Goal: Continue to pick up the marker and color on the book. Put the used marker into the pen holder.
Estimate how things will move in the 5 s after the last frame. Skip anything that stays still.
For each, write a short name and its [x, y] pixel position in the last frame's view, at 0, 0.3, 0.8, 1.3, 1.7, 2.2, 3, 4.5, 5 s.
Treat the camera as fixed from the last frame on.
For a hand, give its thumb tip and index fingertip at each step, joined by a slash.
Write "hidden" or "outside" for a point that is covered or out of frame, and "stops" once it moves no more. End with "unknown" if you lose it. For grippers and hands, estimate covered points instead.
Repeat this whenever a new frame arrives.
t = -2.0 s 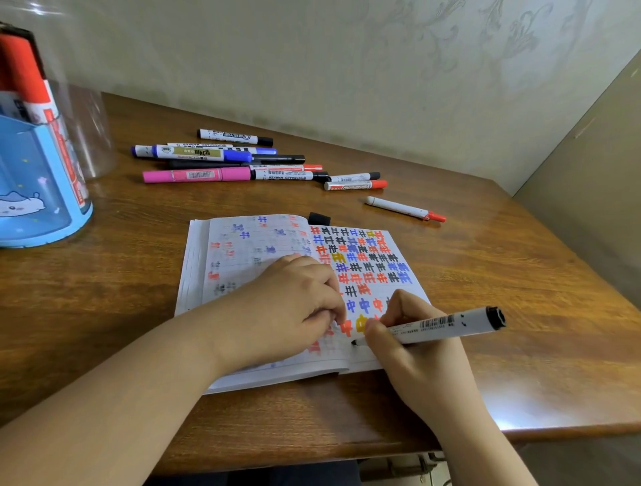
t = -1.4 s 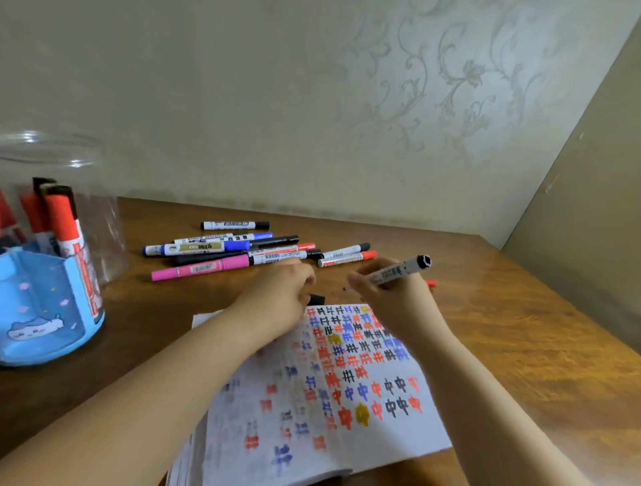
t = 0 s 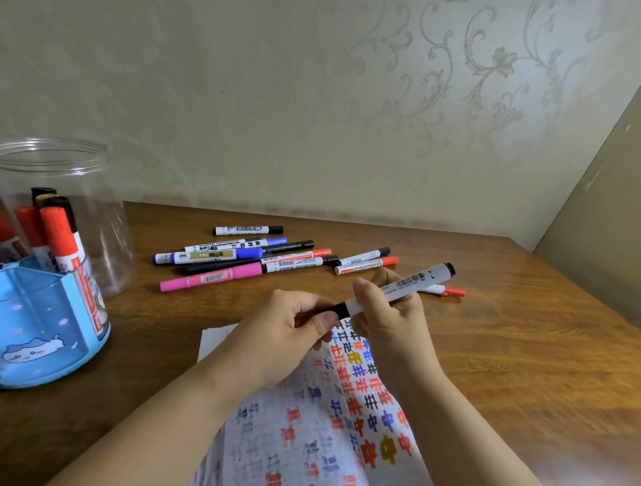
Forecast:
white marker with barcode and black end: [399, 290] [346, 282] [142, 281] [28, 280] [35, 306] stops
black marker cap: [338, 312] [308, 295] [142, 233] [2, 249] [32, 255] stops
pink highlighter: [211, 278] [211, 278] [211, 278] [211, 278] [211, 278] [240, 282] [311, 325] [469, 440] [474, 441]
left hand: [337, 310]/[351, 311] [310, 289]/[310, 307] [8, 314]/[14, 320] [7, 363]/[8, 365] [207, 283]/[214, 282] [210, 275]/[214, 256] [313, 325]/[313, 322] [362, 422]/[379, 438] [355, 421]/[378, 455]
right hand: [351, 282]/[371, 302] [332, 280]/[346, 308] [118, 261]/[126, 268] outside/[12, 273] [264, 259]/[259, 253] [231, 278]/[225, 261] [330, 342]/[329, 302] [402, 460]/[421, 466] [403, 465]/[426, 476]

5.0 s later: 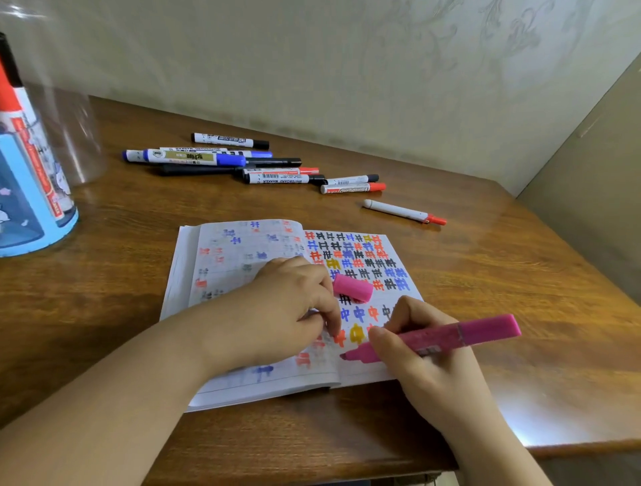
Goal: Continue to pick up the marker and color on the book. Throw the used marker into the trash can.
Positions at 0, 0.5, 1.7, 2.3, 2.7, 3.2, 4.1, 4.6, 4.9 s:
pink highlighter: [434, 339] [449, 324] [383, 236] [324, 224] [136, 250] hidden hidden hidden hidden
pink highlighter cap: [353, 288] [355, 288] [275, 248] [260, 261] [44, 282] hidden hidden hidden hidden
left hand: [329, 309]/[348, 336] [359, 276]/[381, 253] [278, 255]/[299, 233] [268, 260]/[280, 262] [90, 278]/[110, 264] unknown
right hand: [371, 336]/[390, 350] [380, 303]/[402, 323] [318, 219]/[338, 251] [271, 206]/[273, 257] [182, 197]/[178, 226] unknown

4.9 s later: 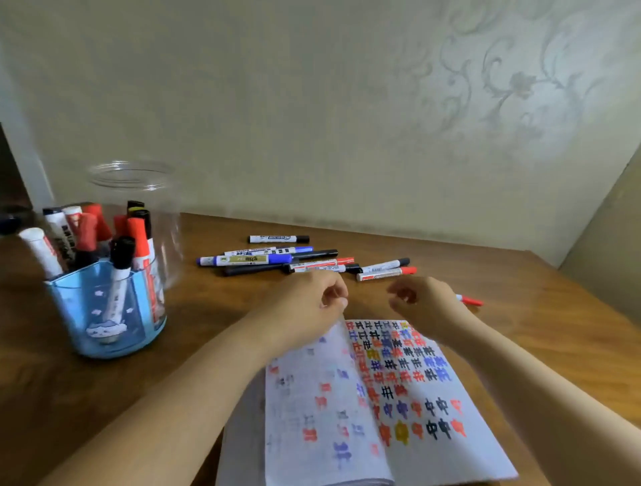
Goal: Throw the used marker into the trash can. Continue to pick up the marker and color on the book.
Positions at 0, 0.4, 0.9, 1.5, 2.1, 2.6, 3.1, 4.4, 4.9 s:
white retractable marker with red button: [464, 300] [425, 288] [342, 313] [318, 342] [306, 332] [294, 325] [294, 330] [451, 351] [509, 456]
left hand: [349, 295]/[354, 296] [357, 303]/[363, 299] [341, 308]/[347, 303] [327, 332]/[332, 323] [315, 330]/[316, 323] [307, 324]/[315, 303] [305, 348]/[311, 332] [379, 341]/[381, 335] [381, 402]/[389, 407]
right hand: [390, 294]/[384, 289] [440, 291]/[429, 288] [347, 319]/[339, 302] [332, 354]/[326, 315] [364, 314]/[360, 324] [354, 309]/[361, 329] [348, 315]/[352, 330] [393, 337]/[401, 331] [409, 402]/[419, 433]

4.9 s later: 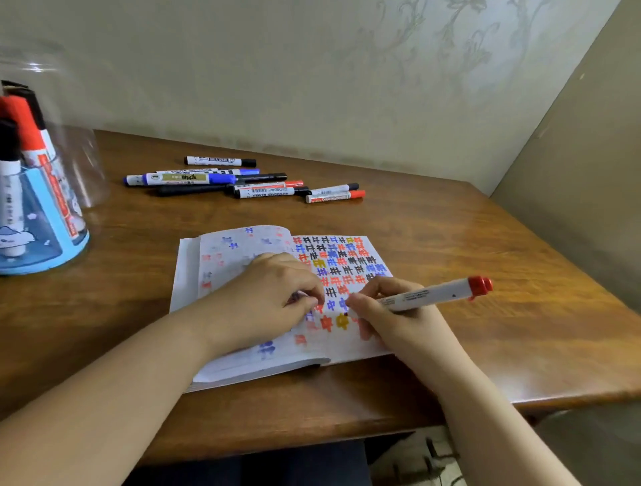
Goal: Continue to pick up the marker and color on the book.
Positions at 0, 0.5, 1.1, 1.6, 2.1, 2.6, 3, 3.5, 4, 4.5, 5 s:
white retractable marker with red button: [423, 297] [405, 318] [410, 316] [407, 316] [408, 273] [280, 192] [255, 208] [245, 211] [169, 166] outside [6, 182]
left hand: [323, 297]/[331, 302] [312, 300]/[335, 315] [312, 300]/[335, 315] [312, 299]/[335, 313] [320, 257]/[333, 256] [279, 191]/[288, 185] [257, 212]/[269, 202] [237, 217]/[254, 202] [127, 198]/[141, 177] outside [128, 192]/[135, 189]
right hand: [348, 293]/[355, 317] [325, 322]/[354, 336] [336, 321]/[362, 335] [327, 318]/[356, 332] [322, 274]/[349, 284] [239, 226]/[245, 224] [274, 159]/[228, 175] [266, 155]/[217, 179] [148, 147]/[142, 135] outside [142, 126]/[141, 120]

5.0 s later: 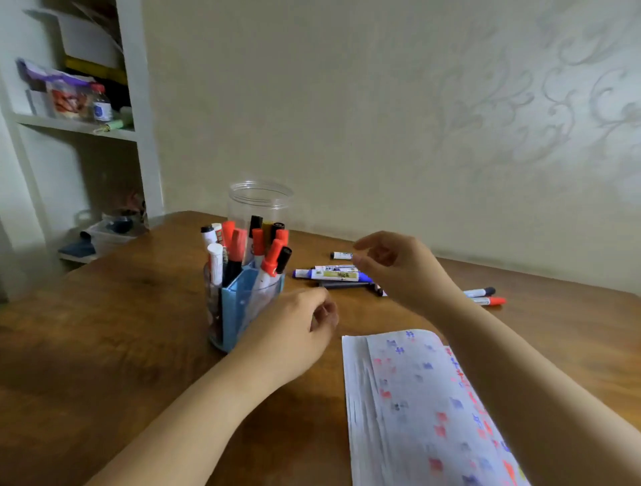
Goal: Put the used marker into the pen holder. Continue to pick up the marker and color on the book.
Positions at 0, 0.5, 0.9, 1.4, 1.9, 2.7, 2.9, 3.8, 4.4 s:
black whiteboard marker with bold lettering: [407, 293] [400, 292] [397, 295] [473, 372] [487, 408] [469, 398] [466, 385] [551, 403] outside
black whiteboard marker cap: hidden hidden hidden hidden hidden hidden [514, 393] [512, 406] [511, 415]
left hand: [341, 307]/[344, 304] [400, 299]/[401, 284] [388, 324]/[392, 298] [470, 356]/[482, 339] [486, 396]/[487, 387] [469, 397]/[457, 398] [474, 388]/[464, 374] [562, 409]/[559, 401] [509, 442]/[530, 461]
right hand: [351, 254]/[349, 248] [419, 292]/[409, 284] [403, 293]/[394, 286] [475, 373]/[455, 352] [485, 411]/[472, 392] [474, 407]/[449, 383] [492, 393]/[475, 363] [538, 421]/[530, 397] [586, 471]/outside

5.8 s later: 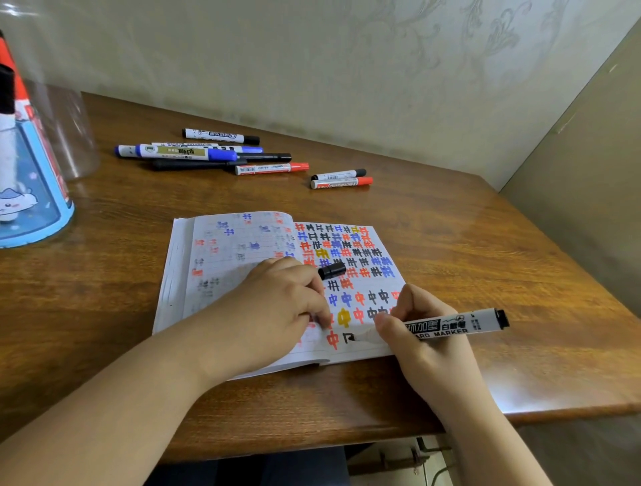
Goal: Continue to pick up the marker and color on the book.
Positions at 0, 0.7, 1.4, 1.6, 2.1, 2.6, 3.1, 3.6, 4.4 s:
black whiteboard marker with bold lettering: [441, 326] [442, 323] [436, 254] [422, 241] [404, 235] [393, 236] [385, 231] [381, 232] [347, 221]
black whiteboard marker cap: [333, 271] [333, 271] [323, 244] [309, 241] [269, 230] [279, 232] [302, 254] [302, 249] [274, 248]
left hand: [318, 307]/[341, 325] [317, 296]/[339, 302] [330, 244]/[335, 238] [319, 244]/[329, 233] [278, 220]/[295, 216] [270, 232]/[291, 231] [301, 258]/[317, 255] [303, 249]/[324, 241] [278, 246]/[293, 248]
right hand: [371, 317]/[394, 333] [379, 314]/[404, 334] [388, 232]/[401, 254] [371, 219]/[385, 239] [350, 214]/[361, 232] [337, 216]/[351, 235] [326, 218]/[349, 248] [327, 217]/[352, 243] [294, 202]/[316, 240]

